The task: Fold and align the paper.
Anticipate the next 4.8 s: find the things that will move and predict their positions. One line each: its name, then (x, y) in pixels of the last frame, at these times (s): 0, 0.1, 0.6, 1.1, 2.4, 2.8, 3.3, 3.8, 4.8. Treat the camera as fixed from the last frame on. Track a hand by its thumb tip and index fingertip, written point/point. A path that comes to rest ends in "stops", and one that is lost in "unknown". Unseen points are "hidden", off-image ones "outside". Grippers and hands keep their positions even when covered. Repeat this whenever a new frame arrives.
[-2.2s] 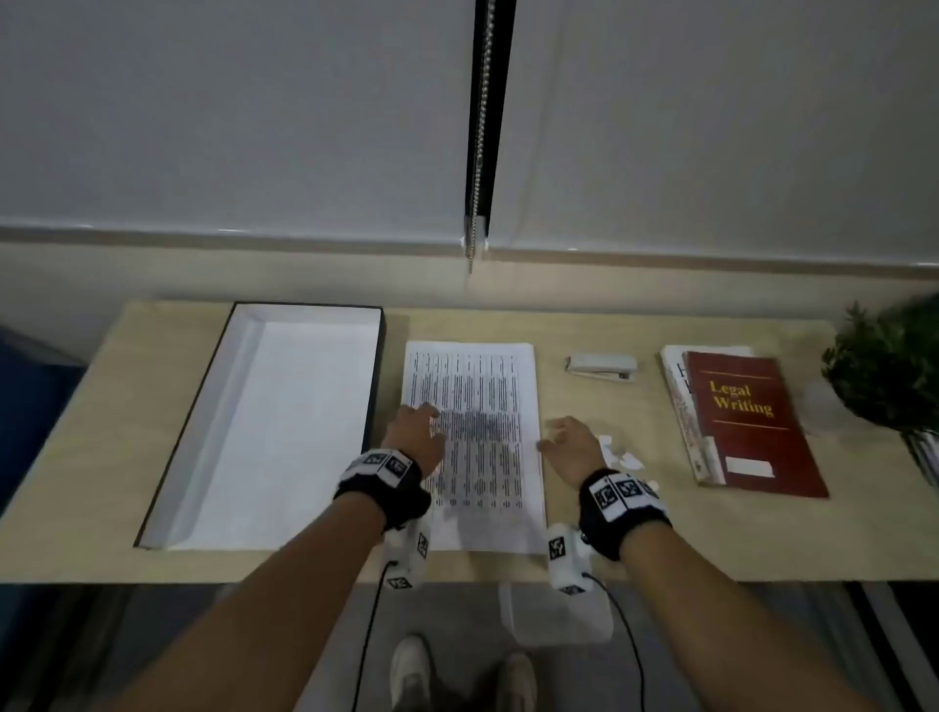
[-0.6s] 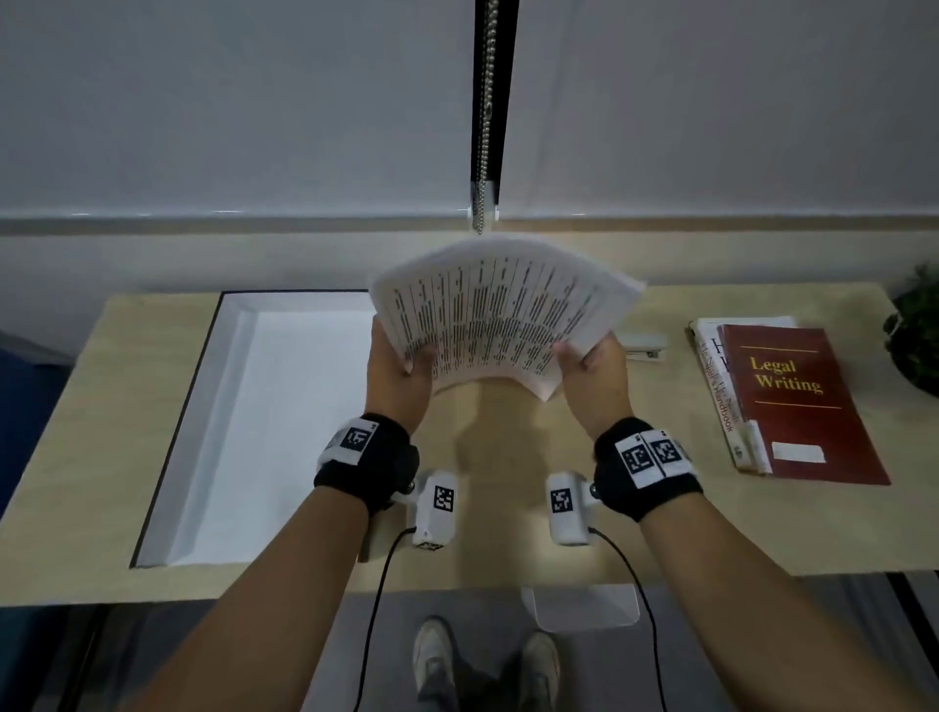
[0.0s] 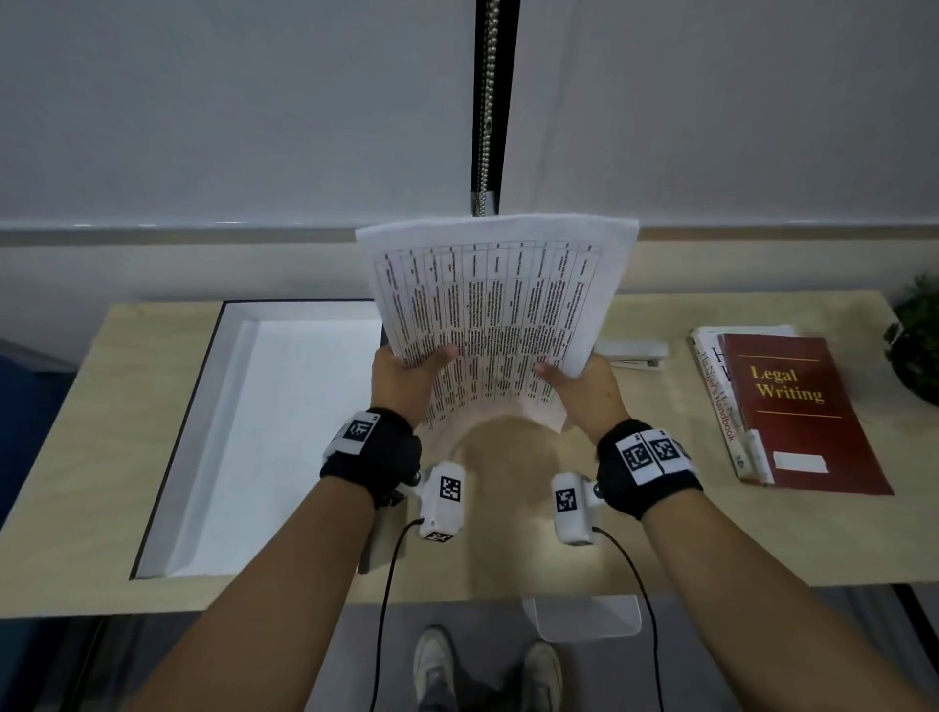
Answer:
stack of printed paper: (494, 320) (478, 310) (474, 316) (532, 335) (528, 313) (527, 326) (525, 304) (525, 318) (516, 308)
left hand: (457, 344)/(444, 330) (446, 338)/(437, 326) (449, 358)/(440, 370) (436, 332)/(432, 311) (444, 297)/(435, 288) (492, 275)/(491, 258) (461, 226)/(454, 220) (461, 260)/(411, 184) (436, 274)/(401, 199)
right hand: (537, 361)/(535, 346) (546, 354)/(551, 357) (592, 358)/(584, 343) (655, 324)/(648, 307) (665, 330)/(674, 310) (538, 283)/(543, 268) (588, 273)/(586, 257) (613, 277)/(681, 190) (619, 249)/(615, 212)

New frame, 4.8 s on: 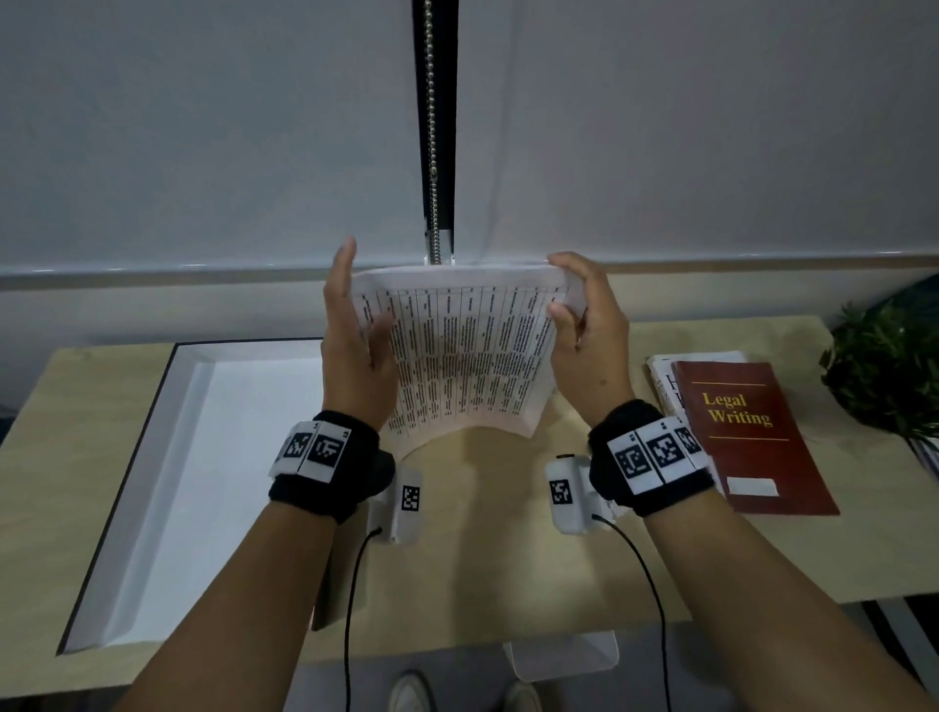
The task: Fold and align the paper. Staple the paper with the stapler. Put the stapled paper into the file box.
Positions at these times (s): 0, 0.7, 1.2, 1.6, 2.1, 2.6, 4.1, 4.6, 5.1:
stack of printed paper: (462, 352) (436, 369) (492, 377) (480, 394) (479, 396) (492, 406) (469, 390) (404, 362) (395, 347)
light grey stapler: hidden (568, 383) (709, 180) (513, 205) (458, 225) (458, 219) (489, 210) (568, 348) (586, 394)
left hand: (383, 320)/(343, 250) (355, 287)/(320, 243) (410, 292)/(406, 284) (448, 317)/(436, 321) (430, 329)/(421, 323) (434, 329)/(413, 313) (446, 344)/(449, 348) (354, 321)/(358, 308) (308, 300)/(314, 282)
right hand: (560, 292)/(554, 258) (574, 394)/(568, 368) (697, 155)/(723, 140) (495, 153)/(522, 147) (434, 164)/(460, 176) (431, 155)/(454, 180) (484, 153)/(495, 164) (554, 350)/(564, 342) (480, 378)/(476, 357)

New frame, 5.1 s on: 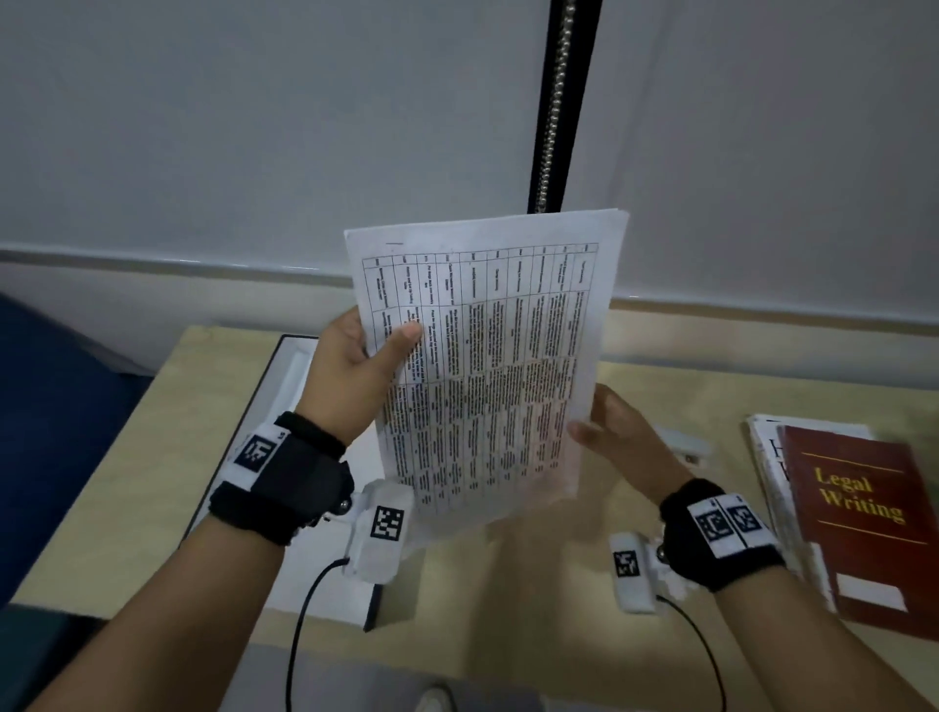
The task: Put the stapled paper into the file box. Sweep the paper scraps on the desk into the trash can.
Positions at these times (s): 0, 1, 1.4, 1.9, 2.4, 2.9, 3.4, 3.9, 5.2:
stack of printed paper: (481, 370) (326, 461) (321, 471) (343, 448) stops
white paper scraps: (678, 564) (678, 564) (678, 564) (678, 564) (694, 570) (687, 561) (694, 575) (710, 643) (722, 706)
small white trash can: outside outside outside outside (626, 709) (608, 692) outside outside outside
left hand: (412, 320)/(420, 303) (236, 502)/(256, 429) (245, 488)/(265, 453) (556, 516)/(564, 487) (705, 605)/(691, 507) (682, 600)/(676, 511) (700, 627)/(684, 527) outside/(691, 607) outside/(712, 658)
right hand: (565, 416)/(561, 391) (340, 529)/(375, 494) (348, 538)/(375, 499) (552, 668)/(550, 687) outside outside outside outside outside

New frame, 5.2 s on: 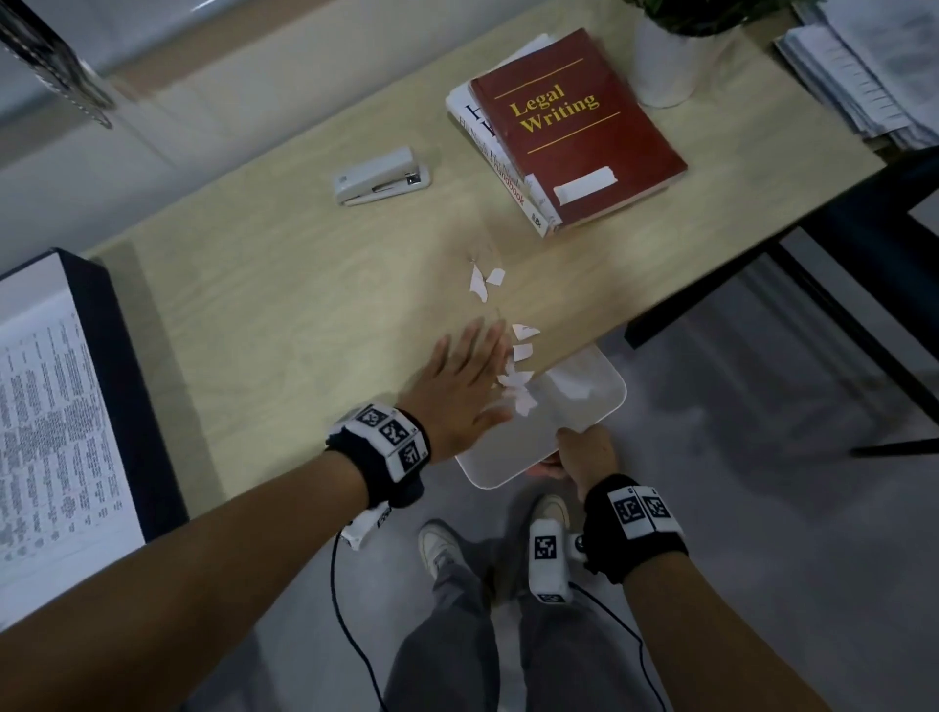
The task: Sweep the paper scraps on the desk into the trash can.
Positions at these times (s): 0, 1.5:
left hand: (513, 407)/(500, 338) (548, 436)/(542, 355)

